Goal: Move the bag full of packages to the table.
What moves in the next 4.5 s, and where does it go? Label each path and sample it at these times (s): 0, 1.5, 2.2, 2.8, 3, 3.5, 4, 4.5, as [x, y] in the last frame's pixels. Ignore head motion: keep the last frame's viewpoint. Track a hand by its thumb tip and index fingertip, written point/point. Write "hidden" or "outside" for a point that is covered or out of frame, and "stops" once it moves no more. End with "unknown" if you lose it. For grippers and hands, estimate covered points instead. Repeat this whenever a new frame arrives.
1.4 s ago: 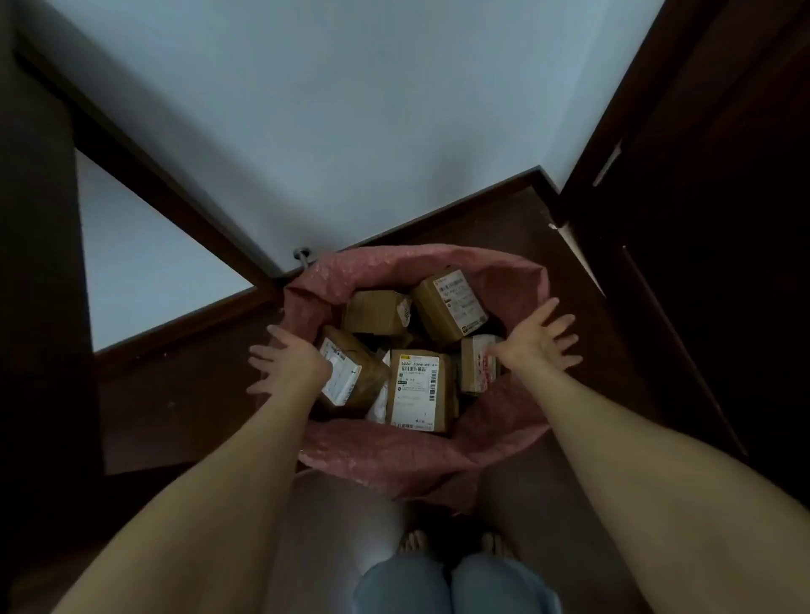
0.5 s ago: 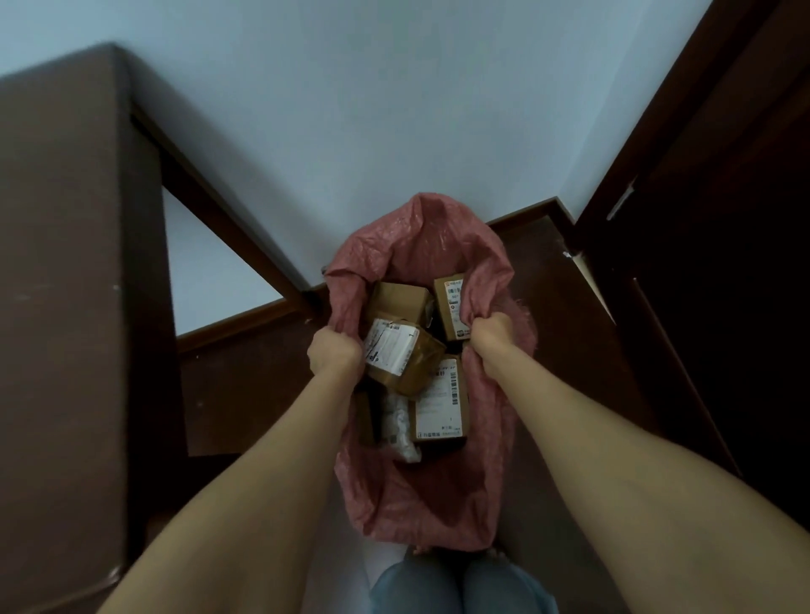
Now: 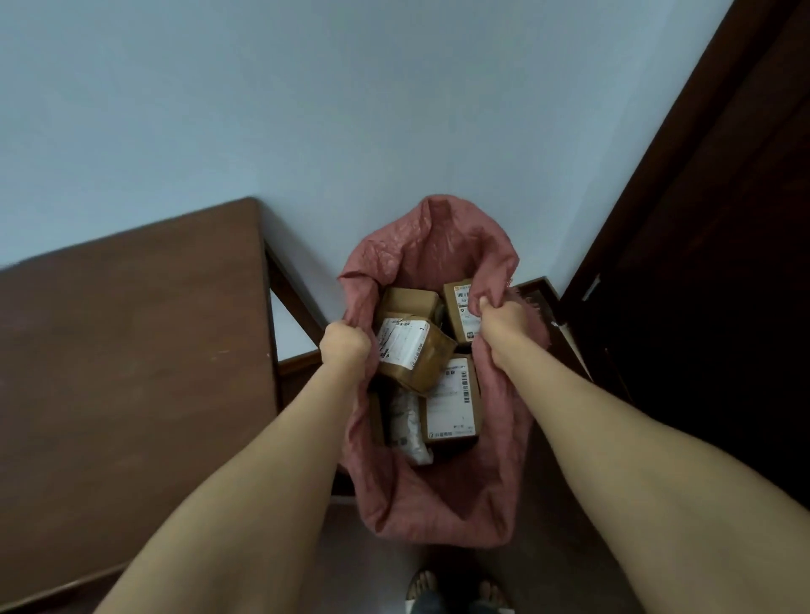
pink woven sack of packages: [437, 373] [265, 98] outside outside outside outside outside outside
left hand: [356, 329]/[354, 330] outside unknown

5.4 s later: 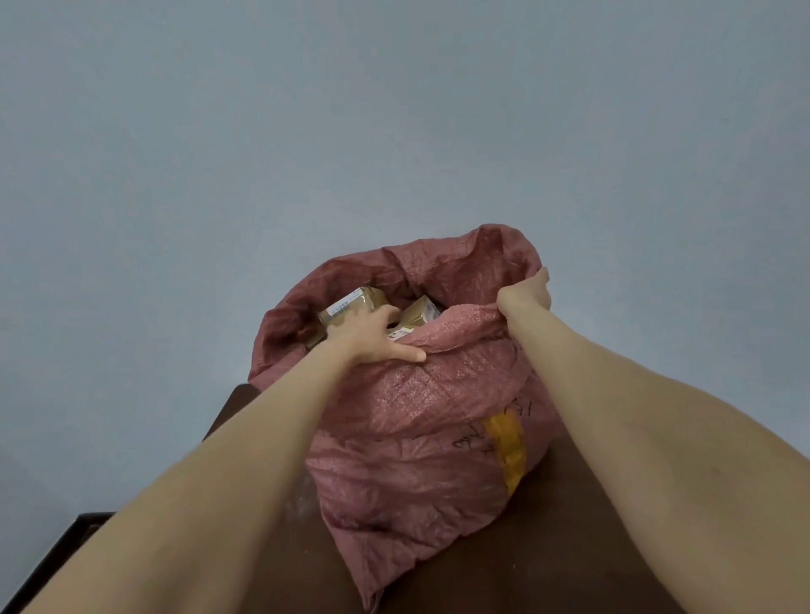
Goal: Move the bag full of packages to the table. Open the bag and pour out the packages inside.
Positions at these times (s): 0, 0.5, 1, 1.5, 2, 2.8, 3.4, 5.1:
pink woven sack of packages: [411, 392] [410, 391] [417, 397] [422, 415] [419, 439] [423, 433] [440, 433] [431, 436]
left hand: [422, 351]/[397, 311] [338, 372]/[308, 388] [314, 291]/[307, 297] [320, 250]/[301, 252] [384, 312]/[369, 344] [328, 272]/[329, 276] [390, 269]/[370, 295] [401, 284]/[378, 305]
right hand: [508, 302]/[550, 269] [496, 309]/[541, 280] [502, 276]/[503, 277] [539, 242]/[534, 258] [489, 301]/[523, 305] [524, 302]/[526, 302] [526, 287]/[537, 290] [506, 292]/[508, 288]

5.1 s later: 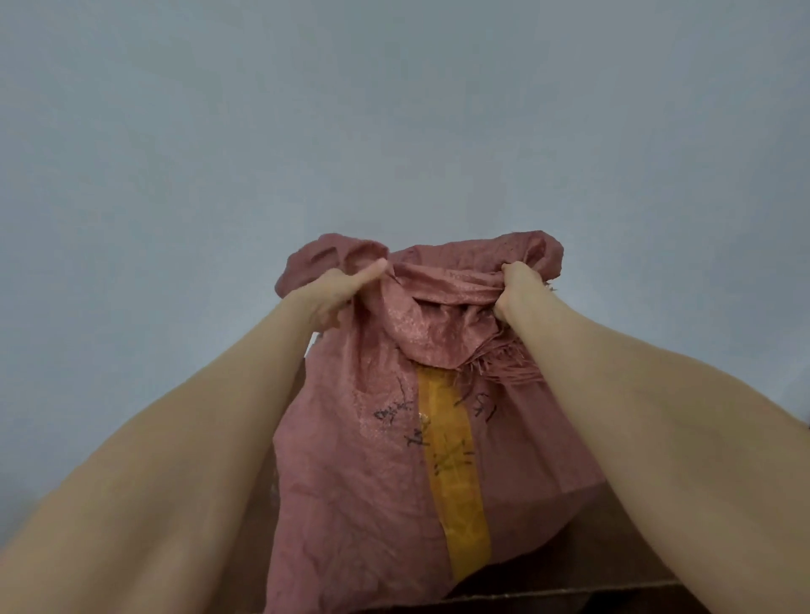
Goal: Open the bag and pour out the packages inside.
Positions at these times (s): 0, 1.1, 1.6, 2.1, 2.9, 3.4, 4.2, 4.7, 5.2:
pink woven sack of packages: [424, 418] [433, 444] [424, 437] [414, 388] [411, 387] [421, 395] [421, 379] [418, 372] [407, 372]
left hand: [391, 260]/[365, 283] [428, 368]/[389, 356] [392, 379]/[377, 365] [359, 333]/[369, 341] [413, 405]/[348, 345] [391, 430]/[359, 434] [350, 360]/[346, 364] [383, 307]/[349, 308] [390, 366]/[350, 322]
right hand: [499, 268]/[500, 264] [482, 412]/[513, 371] [505, 340]/[506, 334] [422, 385]/[445, 343] [441, 354]/[448, 349] [505, 399]/[556, 382] [556, 381]/[559, 386] [536, 325]/[534, 321] [511, 345]/[516, 334]

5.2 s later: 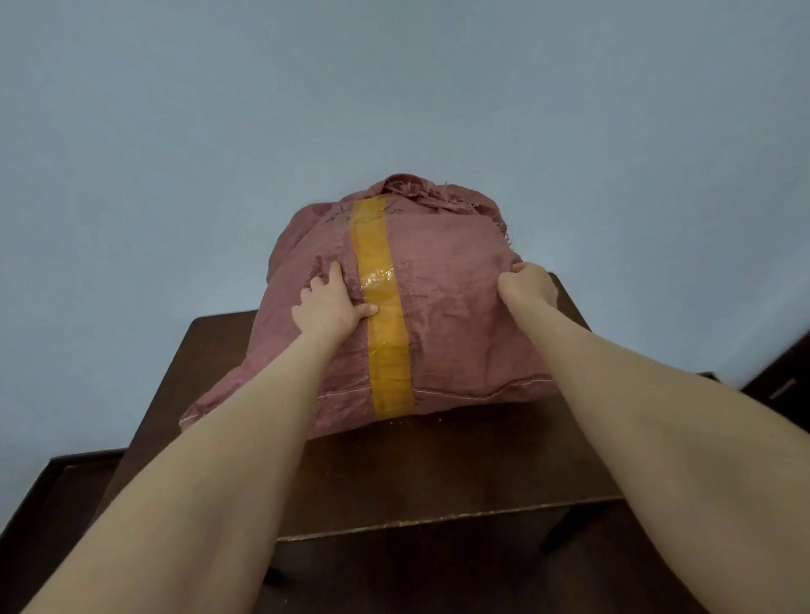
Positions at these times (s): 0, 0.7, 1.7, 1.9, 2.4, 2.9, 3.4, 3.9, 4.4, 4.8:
pink woven sack of packages: [395, 310] [399, 328] [385, 289] [384, 296] [396, 314] [400, 313] [396, 315] [385, 312] [385, 298] [385, 287]
left hand: [378, 305]/[333, 260] [369, 394]/[323, 323] [253, 209]/[264, 202] [268, 218]/[273, 225] [382, 310]/[351, 279] [378, 348]/[345, 324] [364, 314]/[332, 314] [334, 269]/[325, 276] [324, 181]/[322, 163] [303, 165]/[289, 175]
right hand: [504, 278]/[509, 267] [510, 354]/[535, 346] [533, 197]/[513, 189] [530, 206]/[511, 202] [440, 286]/[495, 265] [434, 291]/[488, 255] [415, 353]/[442, 292] [448, 295]/[441, 277] [464, 229]/[455, 211] [442, 185]/[440, 177]

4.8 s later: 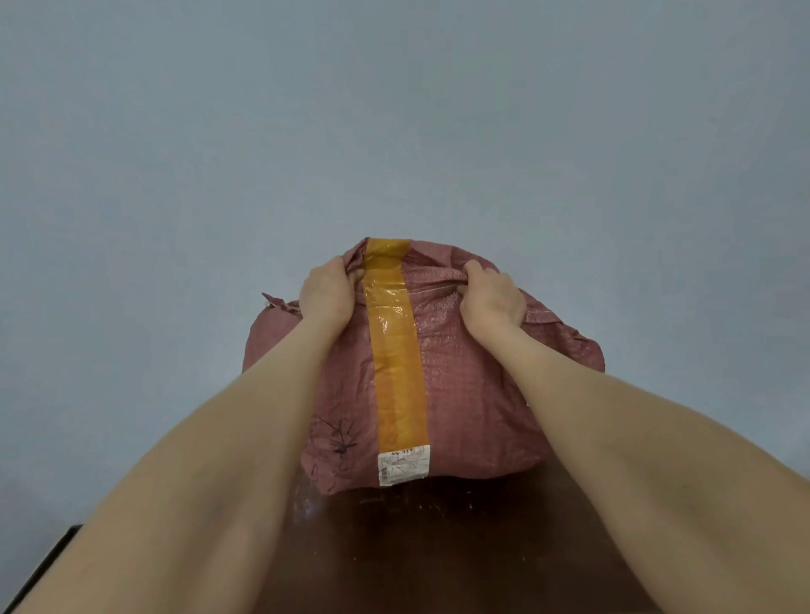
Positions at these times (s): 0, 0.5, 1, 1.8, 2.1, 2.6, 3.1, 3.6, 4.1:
pink woven sack of packages: [420, 365] [422, 376] [423, 383] [414, 380] [403, 370] [404, 345] [406, 335] [409, 324] [415, 322]
left hand: [358, 264]/[345, 270] [403, 331]/[376, 275] [376, 319]/[359, 320] [345, 331]/[334, 318] [330, 297]/[313, 294] [316, 286]/[328, 287] [315, 260]/[337, 259] [319, 235]/[341, 228] [316, 218]/[333, 210]
right hand: [471, 280]/[469, 273] [474, 292]/[474, 293] [487, 328]/[528, 271] [540, 312]/[539, 314] [531, 291]/[528, 297] [524, 262]/[519, 271] [529, 241]/[525, 244] [536, 218]/[532, 219] [541, 203]/[535, 205]

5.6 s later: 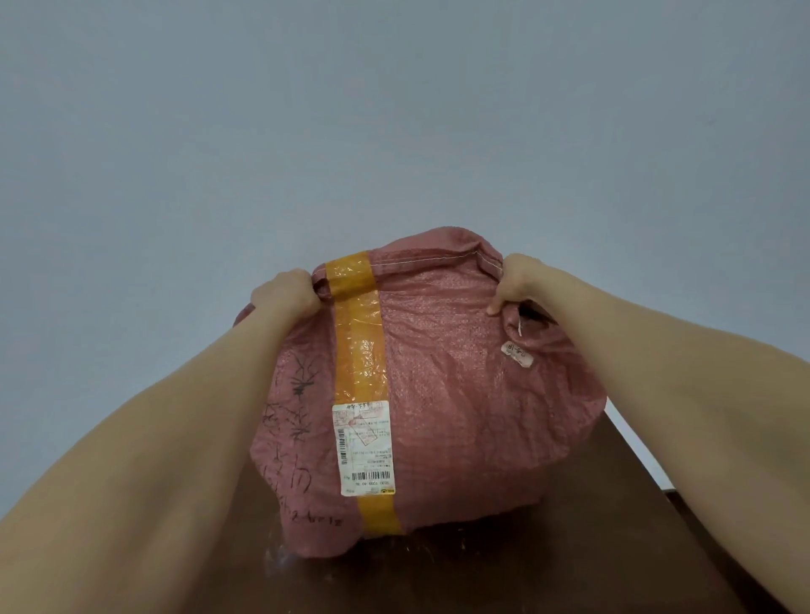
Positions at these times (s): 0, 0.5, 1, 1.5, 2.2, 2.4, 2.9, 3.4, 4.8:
pink woven sack of packages: [418, 386] [408, 392] [402, 371] [401, 354] [392, 348] [395, 354] [396, 351] [395, 341] [399, 375]
left hand: [317, 298]/[308, 297] [304, 304]/[294, 308] [297, 286]/[301, 287] [284, 257]/[296, 258] [267, 242]/[285, 243] [269, 242]/[280, 244] [265, 228]/[279, 231] [260, 219]/[278, 219] [277, 271]/[273, 267]
right hand: [484, 313]/[504, 302] [506, 291]/[507, 286] [507, 261]/[504, 259] [504, 241]/[499, 239] [497, 225]/[489, 223] [495, 226]/[488, 225] [496, 211]/[491, 208] [499, 197]/[493, 195] [507, 239]/[498, 237]

